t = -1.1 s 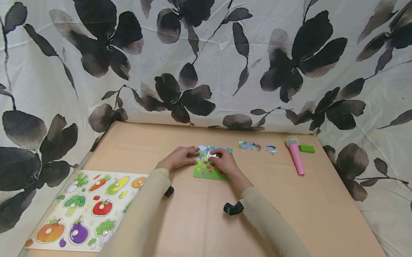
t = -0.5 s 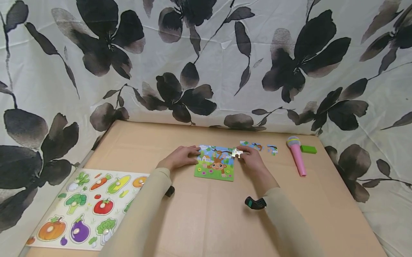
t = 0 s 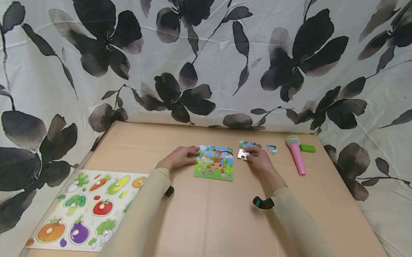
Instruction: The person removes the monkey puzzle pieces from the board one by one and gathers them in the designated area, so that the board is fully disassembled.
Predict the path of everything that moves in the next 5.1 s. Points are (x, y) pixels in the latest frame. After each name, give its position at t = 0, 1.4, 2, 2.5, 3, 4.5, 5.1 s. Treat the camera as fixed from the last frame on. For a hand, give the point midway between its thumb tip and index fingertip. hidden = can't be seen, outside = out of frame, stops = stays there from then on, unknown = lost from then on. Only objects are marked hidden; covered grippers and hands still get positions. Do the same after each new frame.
right hand: (245, 153) (245, 155) (246, 155) (238, 149) (218, 155) (212, 160) (211, 161)

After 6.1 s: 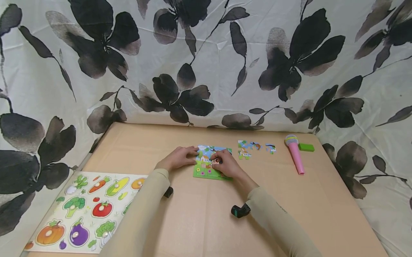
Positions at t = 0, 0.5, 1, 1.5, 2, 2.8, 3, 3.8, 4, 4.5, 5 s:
jigsaw piece with monkey body: (216, 161) (216, 162) (216, 163) (218, 160) (224, 156) (260, 152) (258, 156) stops
right hand: (210, 164) (209, 165) (209, 164) (212, 162) (219, 156) (253, 152) (256, 154) (258, 156) (258, 156) (258, 157) (252, 154)

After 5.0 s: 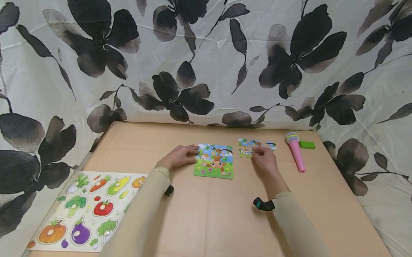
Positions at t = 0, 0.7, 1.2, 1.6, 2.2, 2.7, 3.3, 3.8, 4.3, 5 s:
right hand: (252, 152) (224, 158) (222, 161) stops

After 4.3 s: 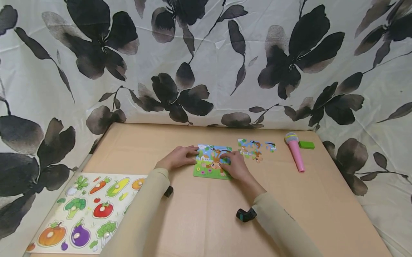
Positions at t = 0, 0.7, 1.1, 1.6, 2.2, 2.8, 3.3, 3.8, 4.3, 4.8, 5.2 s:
jigsaw piece with sky and bush: (225, 161) (225, 161) (226, 160) (232, 157) (253, 155) (273, 155) stops
right hand: (219, 162) (219, 163) (220, 162) (226, 158) (248, 154) (272, 156) (274, 157) (273, 157) (274, 156) (251, 152) (217, 160)

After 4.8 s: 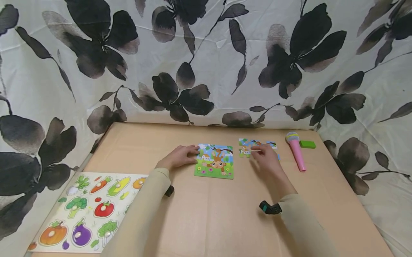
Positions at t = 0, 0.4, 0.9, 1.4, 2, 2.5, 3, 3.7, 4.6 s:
right hand: (251, 151) (218, 160) (207, 164) (204, 167) (201, 170) (201, 169) (203, 170) (203, 169) (208, 162)

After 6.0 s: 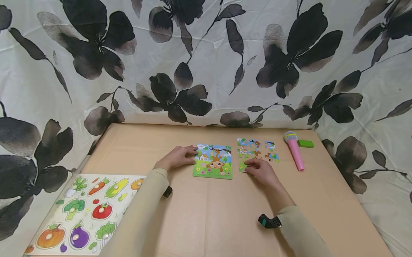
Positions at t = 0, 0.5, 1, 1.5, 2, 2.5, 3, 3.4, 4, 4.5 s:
right hand: (244, 167) (243, 165) (243, 166) (243, 165) (234, 159) (215, 163) (214, 165) (213, 169) stops

